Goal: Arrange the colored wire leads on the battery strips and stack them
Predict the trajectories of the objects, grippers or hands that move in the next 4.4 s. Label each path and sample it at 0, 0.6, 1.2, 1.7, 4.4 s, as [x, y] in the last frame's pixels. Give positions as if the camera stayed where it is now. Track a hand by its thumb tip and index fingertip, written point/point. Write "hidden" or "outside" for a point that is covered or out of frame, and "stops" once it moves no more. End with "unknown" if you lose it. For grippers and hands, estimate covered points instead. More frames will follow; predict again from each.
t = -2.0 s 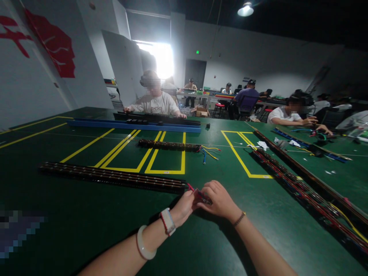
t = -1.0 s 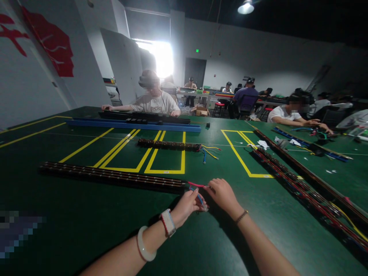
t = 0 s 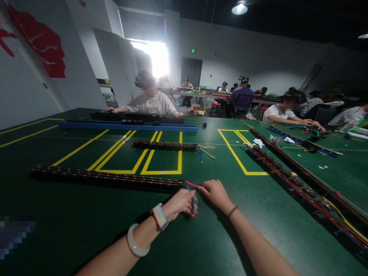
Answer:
left hand: [197, 189]/[197, 202] [196, 190]/[198, 210] [196, 186]/[203, 201] [197, 190]/[198, 193] [197, 196]/[200, 210]
right hand: [199, 187]/[205, 192] [197, 196]/[198, 185] [199, 192]/[199, 194] [200, 197]/[197, 196] [198, 204]/[197, 193]

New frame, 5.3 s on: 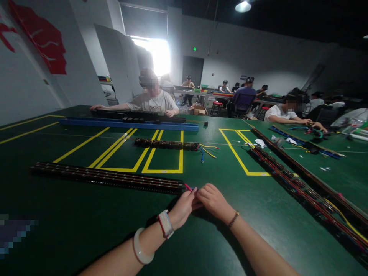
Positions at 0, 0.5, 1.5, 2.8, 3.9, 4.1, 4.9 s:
left hand: [199, 189]/[200, 194] [199, 190]/[200, 194] [198, 187]/[201, 193] [199, 196]/[199, 205] [199, 191]/[200, 214] [199, 191]/[202, 209] [199, 188]/[199, 194]
right hand: [198, 199]/[197, 200] [202, 201]/[199, 194] [201, 190]/[208, 196] [199, 187]/[205, 192] [199, 200]/[200, 191] [201, 194]/[201, 194] [198, 199]/[198, 196]

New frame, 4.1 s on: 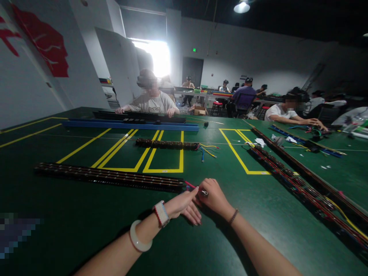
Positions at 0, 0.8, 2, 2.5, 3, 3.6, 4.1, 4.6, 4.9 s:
left hand: [198, 189]/[202, 207] [199, 186]/[199, 192] [195, 187]/[199, 196] [196, 186]/[196, 199] [195, 183]/[196, 210] [198, 184]/[201, 192] stops
right hand: [201, 192]/[201, 192] [198, 197]/[198, 194] [199, 184]/[206, 189] [201, 185]/[206, 190] [197, 202]/[198, 186] [201, 192]/[199, 195] [198, 200]/[201, 193] [201, 183]/[206, 188] [201, 182]/[206, 186]

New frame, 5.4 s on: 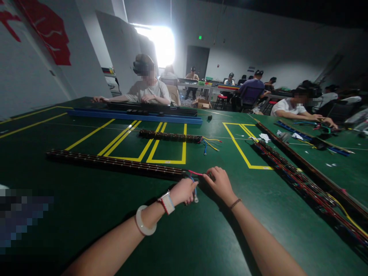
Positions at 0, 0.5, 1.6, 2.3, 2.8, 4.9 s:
long black battery strip with copper rails and red and blue leads: [119, 165] [119, 164] [129, 160] [172, 148] [174, 143] [174, 146]
left hand: [199, 182]/[197, 196] [205, 200]/[198, 199] [163, 176]/[163, 171] [152, 159]/[153, 147] [173, 194]/[178, 192] [153, 191]/[154, 195]
right hand: [204, 175]/[207, 175] [198, 184]/[200, 176] [185, 164]/[192, 162] [222, 149]/[226, 147] [233, 149]/[236, 143] unknown

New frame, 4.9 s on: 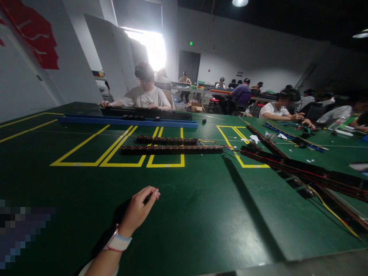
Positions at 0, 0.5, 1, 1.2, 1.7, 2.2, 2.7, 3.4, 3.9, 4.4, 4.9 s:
black battery strip with red wiring and a black end socket: hidden hidden [146, 179] [132, 180] [126, 180] stops
left hand: [158, 193]/[159, 197] [146, 192]/[149, 191] [146, 191]/[148, 189] [149, 192]/[151, 190] [171, 193]/[173, 198] [197, 191]/[201, 195] [200, 183]/[205, 185] [201, 183]/[204, 187] [199, 187]/[201, 195] [198, 188]/[197, 197] [194, 185]/[199, 195]

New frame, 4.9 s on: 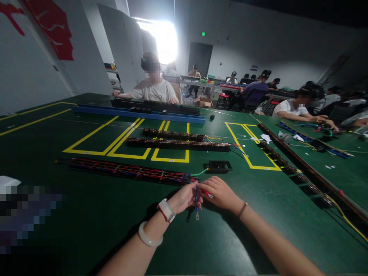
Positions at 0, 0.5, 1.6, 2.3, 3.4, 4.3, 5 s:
left hand: [198, 183]/[203, 193] [199, 186]/[201, 193] [199, 187]/[194, 198] [201, 189]/[199, 197] [207, 188]/[208, 186] [202, 190]/[204, 191] [202, 188]/[202, 191]
right hand: [204, 193]/[197, 187] [184, 168]/[186, 171] [205, 176]/[202, 173] [208, 166]/[205, 159] [209, 194]/[206, 185] [201, 173]/[200, 175] [207, 181]/[202, 178]

